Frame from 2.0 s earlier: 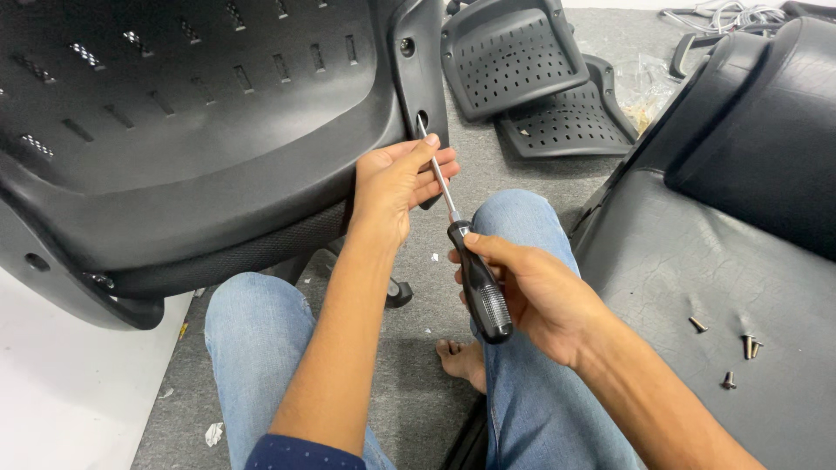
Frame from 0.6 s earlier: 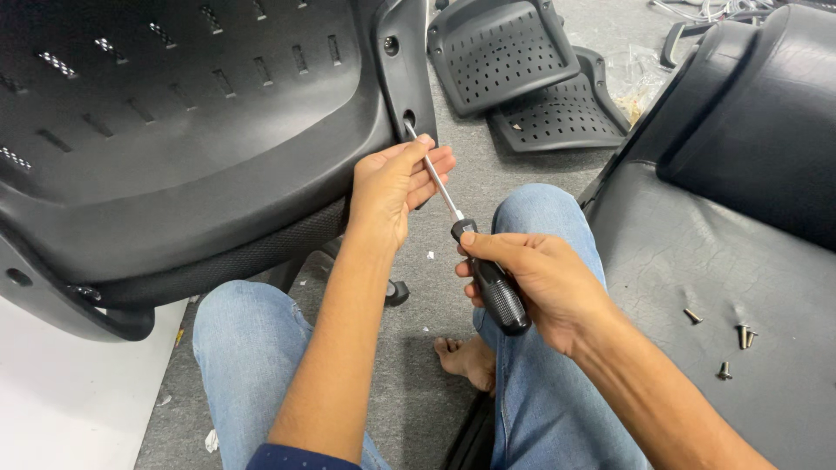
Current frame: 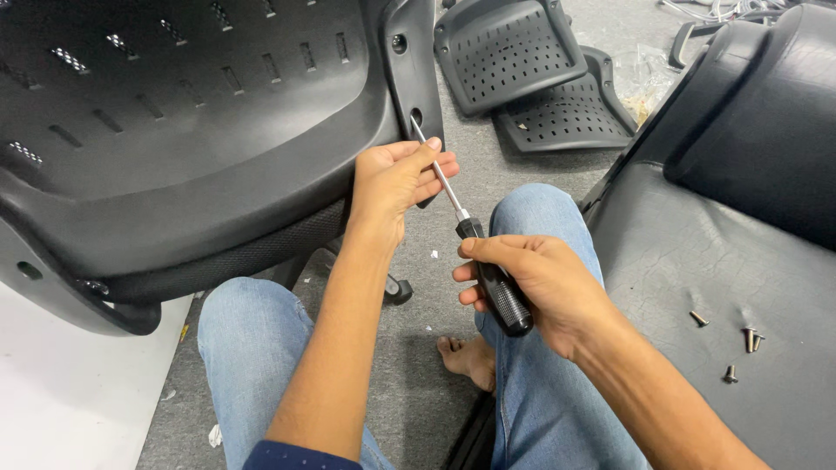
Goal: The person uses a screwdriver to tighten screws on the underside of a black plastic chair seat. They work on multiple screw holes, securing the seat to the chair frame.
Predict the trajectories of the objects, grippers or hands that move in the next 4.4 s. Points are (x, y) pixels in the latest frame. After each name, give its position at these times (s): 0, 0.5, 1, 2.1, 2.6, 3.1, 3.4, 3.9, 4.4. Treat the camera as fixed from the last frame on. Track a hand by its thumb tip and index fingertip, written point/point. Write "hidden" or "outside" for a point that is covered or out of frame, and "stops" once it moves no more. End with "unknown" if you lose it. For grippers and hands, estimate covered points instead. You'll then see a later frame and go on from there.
black-handled screwdriver: (468, 226) (462, 227) (459, 226) (465, 227) (459, 229) (453, 231) (457, 229) (464, 228) (470, 173)
left hand: (434, 139)/(441, 150) (430, 138)/(438, 147) (431, 139)/(436, 149) (436, 144)/(446, 153) (432, 145)/(440, 153) (430, 145)/(442, 150) (428, 143)/(434, 152) (434, 144)/(442, 150) (431, 75)/(439, 82)
right hand: (472, 240)/(456, 254) (470, 239)/(460, 255) (470, 231)/(456, 263) (481, 234)/(459, 251) (474, 240)/(452, 262) (473, 243)/(453, 265) (468, 239)/(461, 263) (463, 240)/(462, 262) (484, 183)/(466, 206)

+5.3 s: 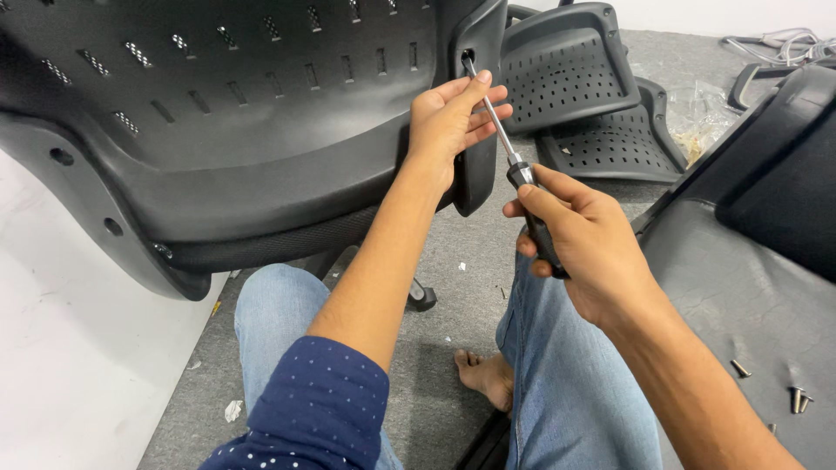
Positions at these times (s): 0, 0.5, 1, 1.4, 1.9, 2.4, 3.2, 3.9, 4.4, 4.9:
black-handled screwdriver: (517, 167) (526, 166) (527, 155) (524, 152) (525, 151) (535, 119) (535, 136) (540, 138) (520, 147) (537, 143)
left hand: (487, 75)/(488, 81) (485, 75)/(488, 81) (482, 74)/(487, 82) (483, 69)/(490, 87) (476, 118)/(443, 81) (490, 131)/(460, 79) (412, 117)/(452, 139) (411, 141)/(436, 154) (387, 133)/(432, 142) (389, 139)/(431, 153)
right hand: (526, 189)/(511, 171) (529, 201)/(534, 169) (526, 182)/(538, 143) (534, 171)/(523, 165) (537, 177)/(525, 161) (540, 138)/(526, 127) (548, 155)/(533, 144) (544, 164)/(547, 118) (539, 151)/(521, 151) (534, 160)/(534, 115)

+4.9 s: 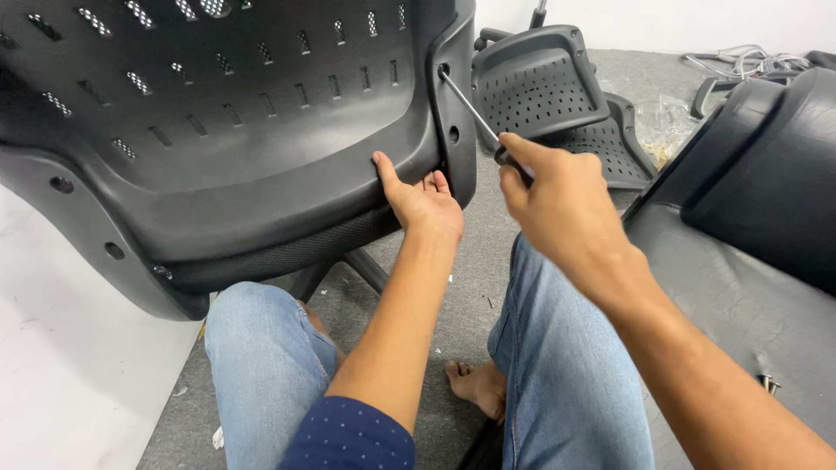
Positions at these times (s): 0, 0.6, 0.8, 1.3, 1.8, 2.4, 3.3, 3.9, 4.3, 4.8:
black-handled screwdriver: (506, 151) (500, 156) (501, 159) (504, 150) (503, 159) (504, 156) (503, 160) (493, 174) (489, 173) (506, 165)
left hand: (372, 154)/(412, 166) (370, 158)/(409, 174) (368, 162)/(408, 173) (367, 161)/(409, 168) (367, 165)/(407, 174) (369, 167)/(409, 173) (369, 171)/(403, 178) (370, 169)/(405, 172) (375, 159)/(410, 183) (375, 163)/(415, 171)
right hand: (504, 167)/(502, 126) (512, 173)/(494, 173) (502, 182)/(507, 152) (530, 164)/(503, 149) (516, 189)/(526, 146) (509, 173)/(513, 162) (514, 196)/(518, 164) (511, 187)/(506, 188) (503, 190)/(495, 178) (510, 198)/(514, 151)

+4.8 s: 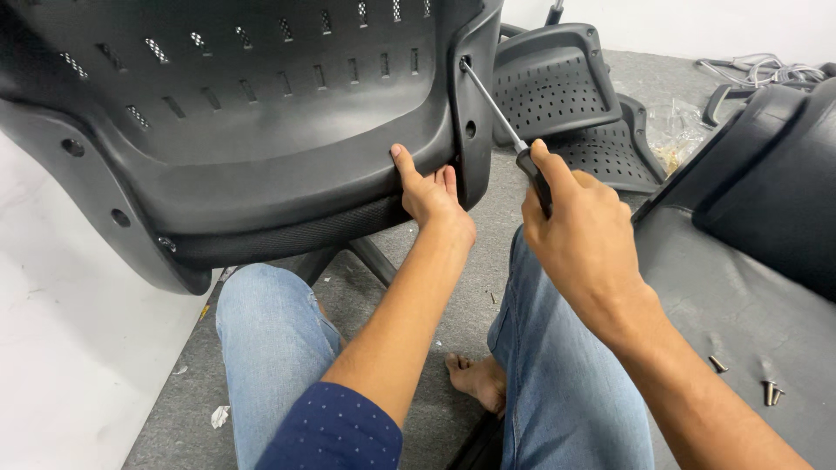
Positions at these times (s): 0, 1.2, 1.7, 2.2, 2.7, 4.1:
black-handled screwdriver: (525, 154) (526, 146) (536, 149) (532, 148) (526, 153) (536, 140)
left hand: (389, 148)/(427, 160) (402, 143)/(419, 181) (405, 145)/(430, 170) (398, 137)/(433, 173) (401, 135)/(428, 166) (390, 138)/(419, 153)
right hand: (527, 188)/(534, 140) (534, 185)/(535, 138) (553, 192)/(550, 146) (550, 161)/(529, 161) (530, 209)/(547, 180) (544, 166)/(544, 152)

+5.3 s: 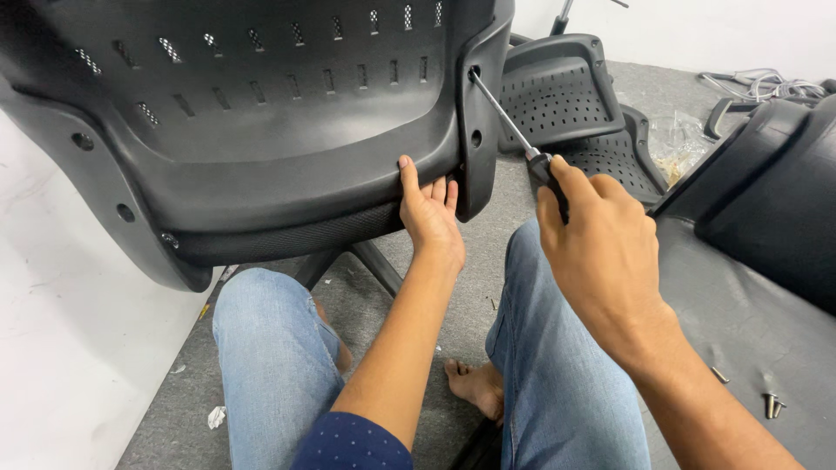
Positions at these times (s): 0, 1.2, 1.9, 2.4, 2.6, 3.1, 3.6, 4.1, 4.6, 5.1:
black-handled screwdriver: (537, 159) (518, 161) (523, 156) (523, 149) (525, 153) (532, 147) (533, 147) (533, 146) (538, 150) (531, 149)
left hand: (400, 160)/(421, 166) (399, 162)/(424, 164) (404, 153)/(421, 152) stops
right hand: (541, 186)/(554, 152) (526, 191)/(530, 170) (529, 186)/(541, 163) (541, 156)/(531, 143) (529, 182)/(538, 154) (537, 177)/(542, 147) (539, 200)/(554, 161) (547, 176)/(551, 151) (549, 199)/(556, 153) (547, 168)/(544, 154)

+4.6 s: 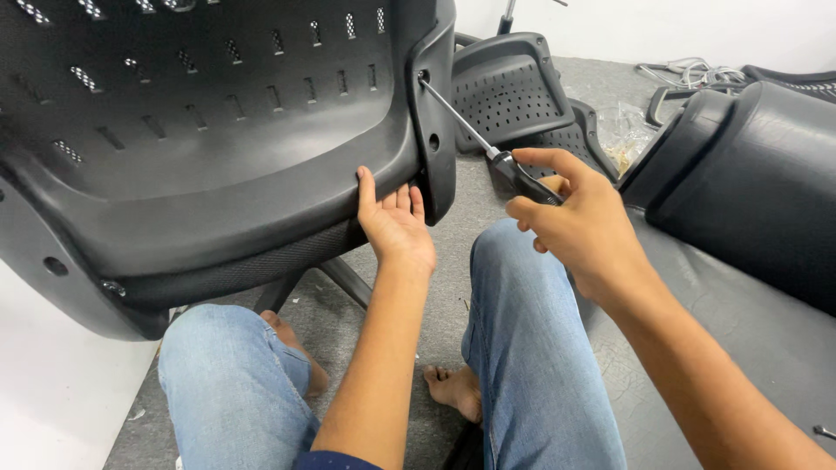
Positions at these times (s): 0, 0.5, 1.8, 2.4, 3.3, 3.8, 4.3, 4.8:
black-handled screwdriver: (499, 159) (492, 158) (488, 158) (495, 161) (500, 245) (497, 239) (490, 247) (495, 242)
left hand: (358, 172)/(380, 164) (362, 162)/(380, 164) (387, 162)/(391, 175) (388, 161)/(392, 172) (402, 173)/(388, 181) (403, 176)/(395, 189) stops
right hand: (514, 208)/(517, 160) (509, 177)/(505, 162) (503, 171)/(496, 152) (522, 157)/(525, 185) (499, 278)/(508, 229) (509, 263)/(501, 236) (513, 264)/(492, 251) (505, 262)/(499, 243)

